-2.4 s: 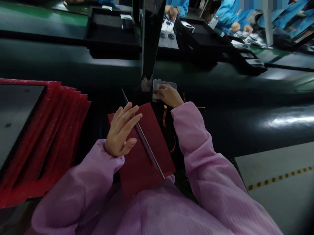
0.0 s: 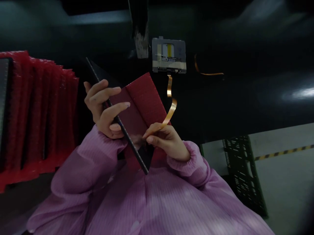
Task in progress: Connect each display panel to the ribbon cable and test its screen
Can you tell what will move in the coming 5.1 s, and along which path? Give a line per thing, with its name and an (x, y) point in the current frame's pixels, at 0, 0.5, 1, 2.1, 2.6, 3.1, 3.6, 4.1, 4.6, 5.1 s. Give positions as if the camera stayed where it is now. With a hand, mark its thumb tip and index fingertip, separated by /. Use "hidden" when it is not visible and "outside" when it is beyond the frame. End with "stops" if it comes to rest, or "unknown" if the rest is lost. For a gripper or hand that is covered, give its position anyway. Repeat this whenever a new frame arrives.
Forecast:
display panel: (125, 119) (129, 122) (133, 118) (124, 129) (123, 130) (129, 129) (131, 125) (134, 127) (132, 126) (54, 120)
red bubble sleeve: (146, 112) (146, 112) (146, 112) (146, 112) (146, 112) (146, 112) (130, 122) (126, 128) (124, 125) (50, 148)
long orange ribbon cable: (173, 108) (168, 101) (169, 100) (153, 103) stops
left hand: (112, 132)/(129, 108) (113, 128)/(126, 104) (123, 121)/(131, 99) unknown
right hand: (147, 140)/(146, 140) (230, 112)/(198, 100) (227, 126)/(214, 117) (144, 152)/(133, 144) (141, 153)/(132, 145) (138, 153)/(133, 148) (148, 145)/(135, 135) (161, 139)/(159, 116) unknown

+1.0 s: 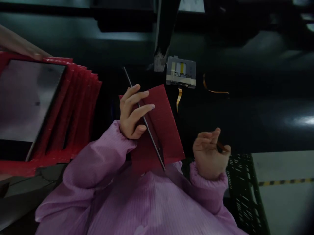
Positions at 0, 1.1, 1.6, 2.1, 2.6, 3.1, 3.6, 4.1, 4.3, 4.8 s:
display panel: (146, 122) (136, 131) (135, 131) (141, 131) (141, 128) (143, 130) (143, 129) (83, 114) outside (53, 124)
red bubble sleeve: (155, 129) (155, 129) (155, 129) (155, 129) (143, 125) (139, 130) (138, 127) (75, 140) outside (46, 129)
long orange ribbon cable: (178, 110) (168, 110) stops
right hand: (232, 141)/(220, 130) (152, 155)/(145, 145) (148, 156)/(141, 147) (146, 156)/(145, 149) (155, 149)/(145, 138) (167, 145)/(169, 123) unknown

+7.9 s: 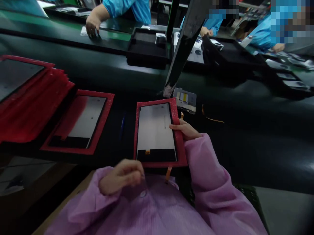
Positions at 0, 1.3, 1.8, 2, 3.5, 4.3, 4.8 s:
display panel: (156, 133) (138, 129) stops
red bubble sleeve: (159, 133) (138, 131) stops
blue pen: (123, 127) (159, 158) (168, 148) (161, 141) (163, 153) (162, 159) (165, 155)
left hand: (142, 171)/(142, 176) (136, 169)/(144, 170) (124, 163)/(119, 163) (129, 153)/(121, 158) (125, 165)/(133, 159) (136, 173)/(139, 151) (142, 174)/(137, 146)
right hand: (167, 126)/(165, 121) (133, 164)/(119, 159) (144, 149)/(137, 144) (138, 142)/(139, 139) (143, 152)/(149, 154) (134, 171)/(142, 171) (142, 169)/(144, 170)

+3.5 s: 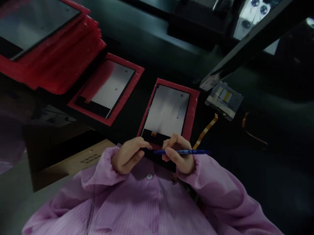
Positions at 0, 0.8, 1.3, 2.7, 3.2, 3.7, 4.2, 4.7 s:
long orange ribbon cable: (201, 137) (201, 137) (201, 137) (194, 149) (201, 140) (209, 128) (204, 125) (195, 129)
blue pen: (182, 152) (178, 159) (184, 157) (136, 101) stops
left hand: (142, 152)/(151, 149) (151, 165)/(159, 142) (159, 169)/(160, 138) (150, 144)/(148, 129) (151, 143)/(150, 126) (155, 139)/(152, 121) (155, 148)/(158, 132) (159, 147)/(163, 136)
right hand: (166, 147)/(171, 151) (151, 162)/(159, 166) (164, 168)/(161, 165) (175, 182)/(174, 193) unknown

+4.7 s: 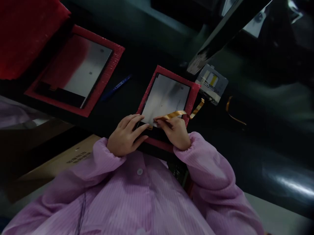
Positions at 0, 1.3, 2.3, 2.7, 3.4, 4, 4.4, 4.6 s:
left hand: (146, 136)/(148, 124) (149, 128)/(149, 125) (148, 124)/(147, 125) (143, 132)/(145, 125) stops
right hand: (157, 120)/(152, 122) (154, 125)/(151, 129) (157, 124)/(155, 124) (155, 123)/(152, 121) (153, 123)/(146, 124) (153, 124)/(146, 126) stops

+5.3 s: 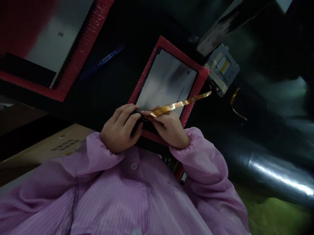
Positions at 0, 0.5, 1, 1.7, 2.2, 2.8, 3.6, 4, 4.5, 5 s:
display panel: (166, 86) (166, 86) (166, 86) (166, 86) (166, 86) (165, 89) (211, 108) (191, 108) (206, 106) (201, 100)
long orange ribbon cable: (180, 104) (177, 103) (174, 101) (175, 102) (177, 102) (213, 107) stops
left hand: (140, 123)/(143, 117) (140, 124)/(144, 120) (140, 125)/(146, 120) (140, 132)/(146, 123) (140, 130)/(149, 121) (138, 124)/(140, 107) (146, 117)/(149, 96) (149, 113)/(156, 92) (183, 126)/(229, 95) (178, 124)/(223, 82)
right hand: (150, 117)/(138, 117) (150, 116)/(141, 115) (150, 116)/(142, 113) (148, 117)/(142, 117) (149, 117)/(143, 118) (149, 129)/(157, 108) (184, 137)/(192, 126) (164, 135)/(180, 120) (173, 175)/(172, 162) (221, 67)/(215, 60)

